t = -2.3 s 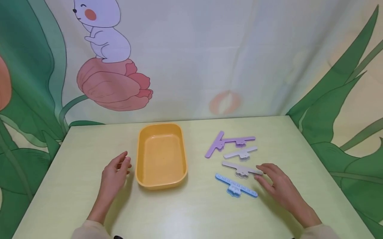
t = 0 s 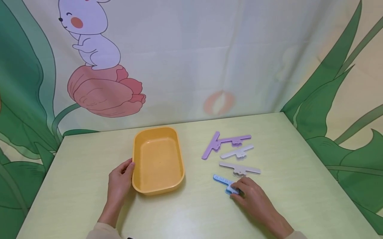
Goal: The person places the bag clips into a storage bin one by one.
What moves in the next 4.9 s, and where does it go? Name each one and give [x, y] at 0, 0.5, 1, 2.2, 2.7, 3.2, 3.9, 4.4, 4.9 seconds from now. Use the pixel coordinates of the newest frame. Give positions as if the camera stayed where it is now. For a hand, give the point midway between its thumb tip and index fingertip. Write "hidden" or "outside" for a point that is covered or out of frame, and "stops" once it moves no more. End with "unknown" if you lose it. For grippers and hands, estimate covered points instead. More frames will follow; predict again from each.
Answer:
blue bag clip: [232, 185] [232, 185] [232, 183] [228, 179] [226, 180] [225, 180] [225, 180] [221, 169] [210, 155]
right hand: [222, 183] [223, 182] [223, 176] [218, 178] [218, 171] [218, 172] [216, 170] [213, 161] [204, 149]

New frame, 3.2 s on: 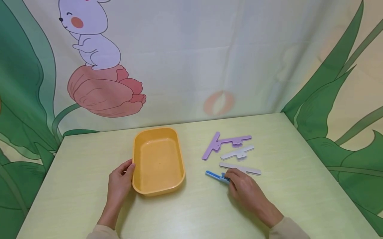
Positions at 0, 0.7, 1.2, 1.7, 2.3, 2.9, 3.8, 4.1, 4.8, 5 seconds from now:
blue bag clip: [225, 181] [225, 180] [221, 170] [210, 155] [199, 146] [183, 142] [167, 147] [163, 151] [153, 159] [152, 160]
right hand: [218, 172] [217, 170] [214, 161] [204, 149] [194, 141] [181, 137] [165, 139] [162, 141] [154, 153] [153, 154]

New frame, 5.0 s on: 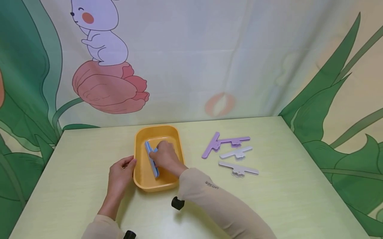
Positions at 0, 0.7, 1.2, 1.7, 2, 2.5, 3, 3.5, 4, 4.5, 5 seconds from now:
blue bag clip: [153, 158] [151, 162] [147, 164] stops
right hand: [153, 152] [151, 152] [151, 155] [153, 149] [156, 143] [167, 137] [192, 145] [213, 155] [230, 160] [233, 165] [231, 166]

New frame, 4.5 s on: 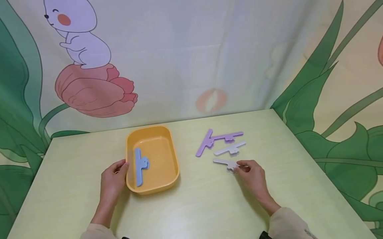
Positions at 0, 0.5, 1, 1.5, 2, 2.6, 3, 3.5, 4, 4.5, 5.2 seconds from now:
brown patterned bag clip with pale back: [233, 165] [233, 165] [233, 165] [232, 164] [230, 161] [226, 156] [217, 151] [208, 148] [200, 147] [188, 146] [174, 147]
right hand: [227, 161] [225, 163] [225, 162] [224, 159] [222, 155] [220, 151] [214, 146] [206, 141] [198, 139] [188, 138] [175, 139]

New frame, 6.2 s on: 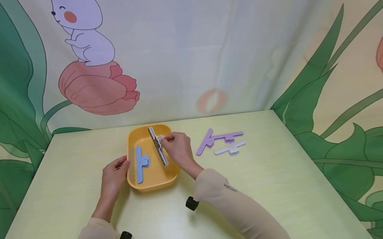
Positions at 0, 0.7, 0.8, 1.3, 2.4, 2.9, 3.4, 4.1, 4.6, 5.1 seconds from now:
brown patterned bag clip with pale back: [158, 145] [146, 154] [148, 154] [153, 158] [156, 163] stops
right hand: [162, 139] [152, 147] [153, 147] [157, 151] [171, 143] [195, 140] [216, 141] [234, 143] [234, 144] [230, 145]

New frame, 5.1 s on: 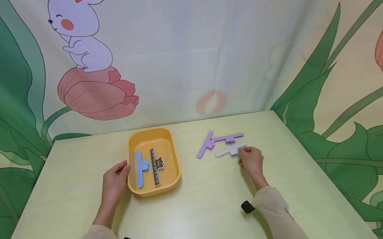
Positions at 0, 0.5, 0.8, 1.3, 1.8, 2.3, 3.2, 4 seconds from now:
white bag clip: [232, 150] [232, 150] [231, 150] [231, 151] [232, 151] [235, 148] [248, 128] [258, 117]
right hand: [230, 146] [227, 148] [226, 148] [226, 148] [228, 147] [231, 144] [244, 125] [254, 115]

